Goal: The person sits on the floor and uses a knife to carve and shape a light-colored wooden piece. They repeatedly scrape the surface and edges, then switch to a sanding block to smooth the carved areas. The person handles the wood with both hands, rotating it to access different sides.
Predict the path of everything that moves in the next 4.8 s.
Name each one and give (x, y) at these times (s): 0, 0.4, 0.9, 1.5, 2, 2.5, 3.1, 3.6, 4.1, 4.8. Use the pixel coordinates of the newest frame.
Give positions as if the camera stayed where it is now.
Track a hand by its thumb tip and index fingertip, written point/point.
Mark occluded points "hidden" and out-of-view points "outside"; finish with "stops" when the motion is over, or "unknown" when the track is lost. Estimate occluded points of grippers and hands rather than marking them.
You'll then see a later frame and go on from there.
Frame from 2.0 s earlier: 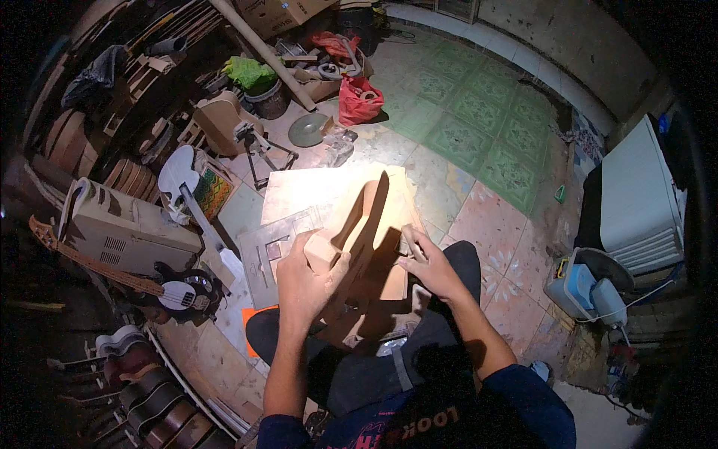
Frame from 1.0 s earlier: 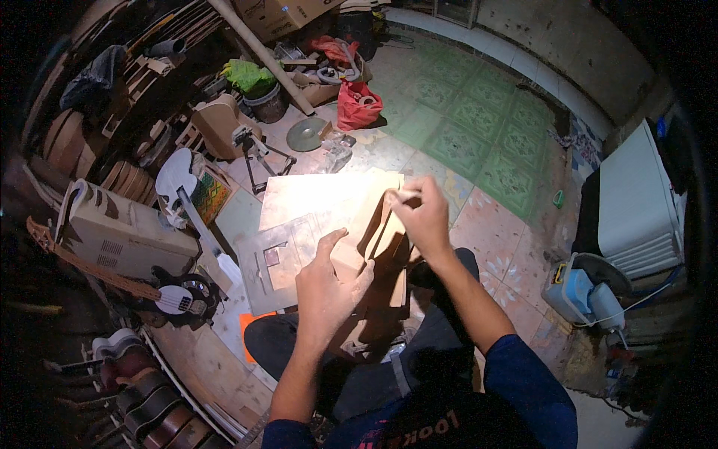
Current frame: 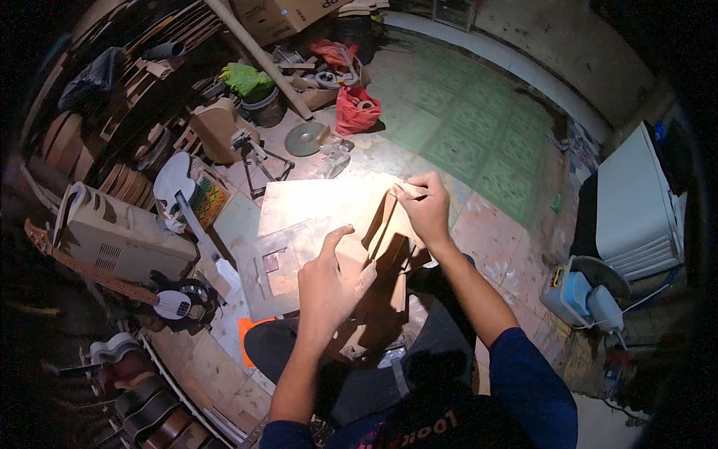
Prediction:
thin flat sanding pad: (412, 191) (391, 218) (386, 218) (395, 212) (393, 216) (394, 216) (403, 195) (397, 208) (392, 215) (393, 206)
right hand: (388, 200)/(405, 193) (383, 208)/(398, 201) (377, 210)/(393, 206) (384, 206)/(401, 200) (383, 213)/(400, 204) (381, 213)/(400, 202) (387, 201)/(406, 193) (386, 205)/(404, 197) stops

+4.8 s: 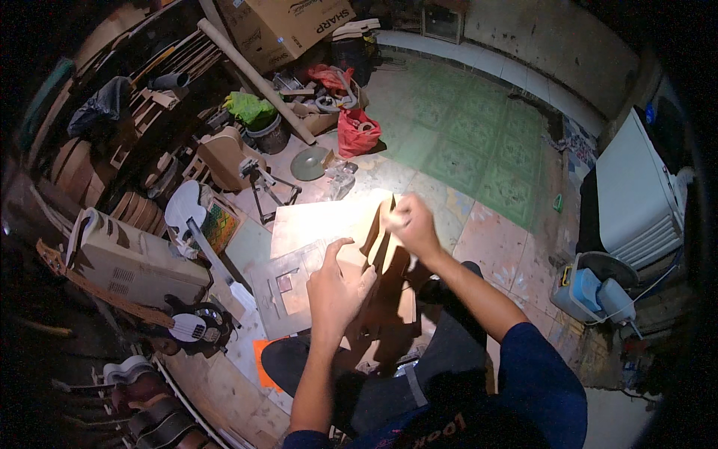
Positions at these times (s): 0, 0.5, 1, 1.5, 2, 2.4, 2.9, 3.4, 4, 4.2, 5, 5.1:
thin flat sanding pad: (396, 220) (407, 204) (396, 218) (397, 225) (394, 230) (403, 210) (404, 205) (408, 202) (404, 221) (407, 202) (408, 200) (397, 229)

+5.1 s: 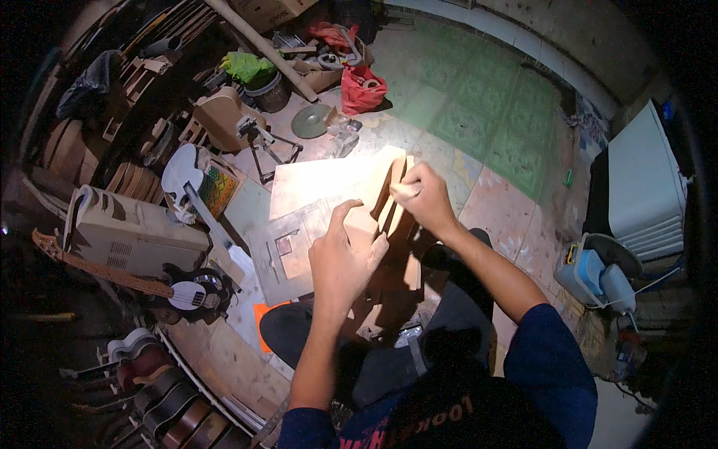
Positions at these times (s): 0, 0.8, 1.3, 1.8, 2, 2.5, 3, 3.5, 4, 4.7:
light wooden guitar body: (380, 203) (378, 201) (377, 200) (378, 206) (379, 207) (373, 208) (368, 217) (364, 222) (358, 232) (345, 240)
thin flat sanding pad: (405, 190) (403, 190) (402, 185) (419, 223) (428, 173) (406, 225) (388, 257) (389, 243) (379, 269) (405, 266)
left hand: (381, 238)/(357, 205) (380, 238)/(355, 205) (377, 239)/(355, 204) (377, 238)/(355, 207) (374, 239)/(352, 208) (372, 237)/(347, 208) (369, 232)/(336, 213) (343, 227)/(326, 216) (328, 241)/(308, 220) (295, 237)/(277, 223)
right hand: (396, 179)/(413, 175) (391, 181)/(409, 173) (393, 181)/(409, 173) (390, 197)/(394, 198) (416, 181)/(413, 164) (399, 233)/(381, 197) (385, 264)/(364, 240) (388, 246)/(373, 203) (374, 269)/(352, 249) (403, 272)/(406, 251)

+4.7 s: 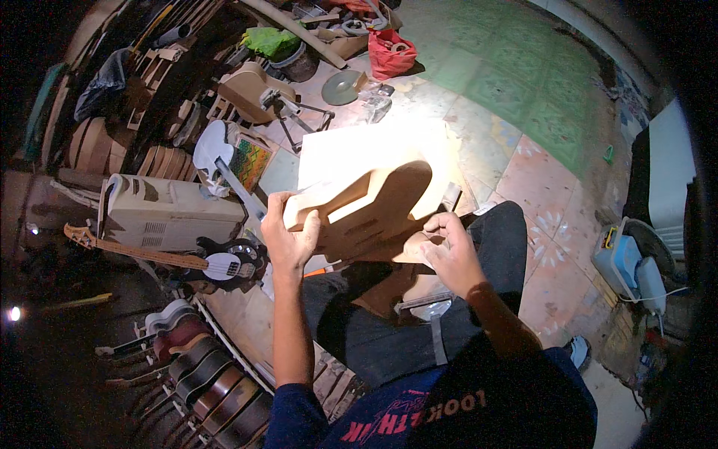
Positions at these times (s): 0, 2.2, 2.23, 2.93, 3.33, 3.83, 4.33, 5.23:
light wooden guitar body: (365, 213) (392, 229) (392, 228) (391, 230) (394, 231) (400, 225) (410, 213) (421, 214)
thin flat sanding pad: (429, 241) (405, 278) (401, 281) (411, 284) (384, 271) (386, 264) (396, 242) (449, 175)
left hand: (312, 210)/(294, 197) (351, 282)/(351, 244) (350, 282)/(351, 244) (354, 277)/(360, 241) (351, 267)/(369, 239) (340, 236)/(372, 238) (351, 225)/(377, 228) (367, 226)/(390, 225)
right hand: (426, 248)/(430, 225) (395, 288)/(381, 268) (393, 291)/(379, 271) (395, 287)/(388, 273) (399, 298)/(376, 279) (395, 280)/(377, 269) (413, 263)/(387, 247) (457, 204)/(434, 185)

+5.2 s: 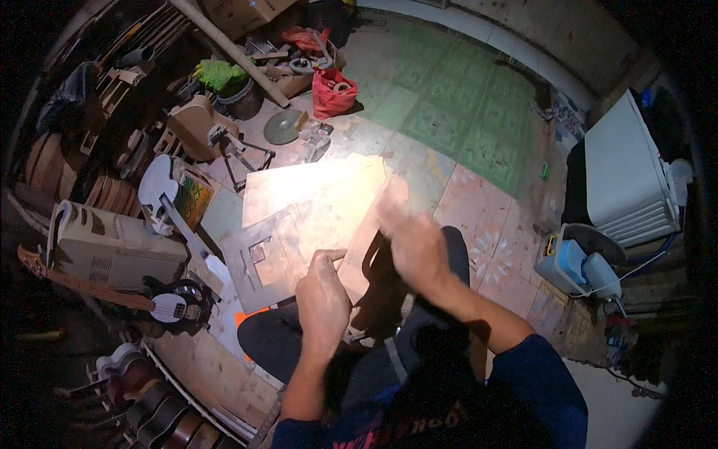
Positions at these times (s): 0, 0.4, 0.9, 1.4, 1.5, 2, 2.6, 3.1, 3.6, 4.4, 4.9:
light wooden guitar body: (368, 241) (370, 242) (370, 241) (365, 241) (368, 244) (364, 241) (375, 250) (377, 263) (369, 250) (367, 244) (359, 248)
thin flat sanding pad: (392, 204) (396, 197) (375, 238) (375, 231) (392, 208) (391, 191) (380, 239) (393, 239) (403, 201) (400, 192) (392, 198)
left hand: (320, 255)/(340, 254) (323, 254)/(342, 254) (322, 256)/(341, 257) (319, 255)/(338, 253) (319, 255)/(339, 255) (319, 255)/(338, 254) (344, 261)/(353, 261) (346, 262)/(353, 257) (324, 250)/(332, 244) (323, 246)/(333, 241) (313, 253)/(326, 245)
right hand: (401, 230)/(379, 215) (409, 224)/(388, 204) (401, 239)/(379, 223) (400, 240)/(373, 225) (411, 227)/(387, 209) (411, 215)/(389, 191) (406, 242)/(378, 230) (420, 257)/(388, 242) (410, 245)/(384, 228) (408, 228)/(389, 208) (404, 225)/(381, 205)

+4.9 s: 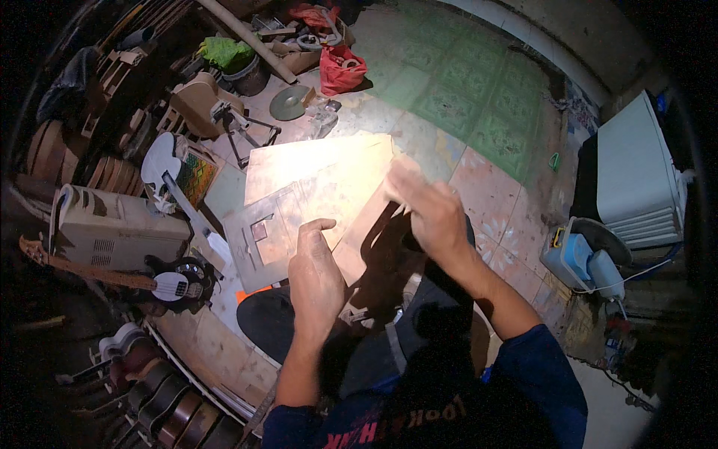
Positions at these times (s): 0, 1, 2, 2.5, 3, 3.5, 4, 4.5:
light wooden guitar body: (365, 229) (333, 215) (325, 177) (321, 184) (336, 174) (344, 191) (315, 225) (323, 234)
thin flat sanding pad: (402, 177) (396, 218) hidden hidden hidden hidden hidden hidden
sanding block: hidden (405, 203) hidden hidden hidden hidden (395, 213) (379, 215)
left hand: (315, 233)/(330, 224) (252, 225)/(279, 222) (326, 175)/(281, 155) (345, 206)/(314, 188) (344, 217)/(379, 199) (352, 217)/(363, 211) (319, 240)/(308, 242) (323, 253)/(302, 265)
right hand: (414, 207)/(389, 185) (389, 212)/(386, 211) (370, 195)/(383, 172) (363, 204)/(384, 187) (383, 196)/(393, 178) (416, 210)/(416, 205) (394, 213)/(393, 203) (378, 213)/(383, 209)

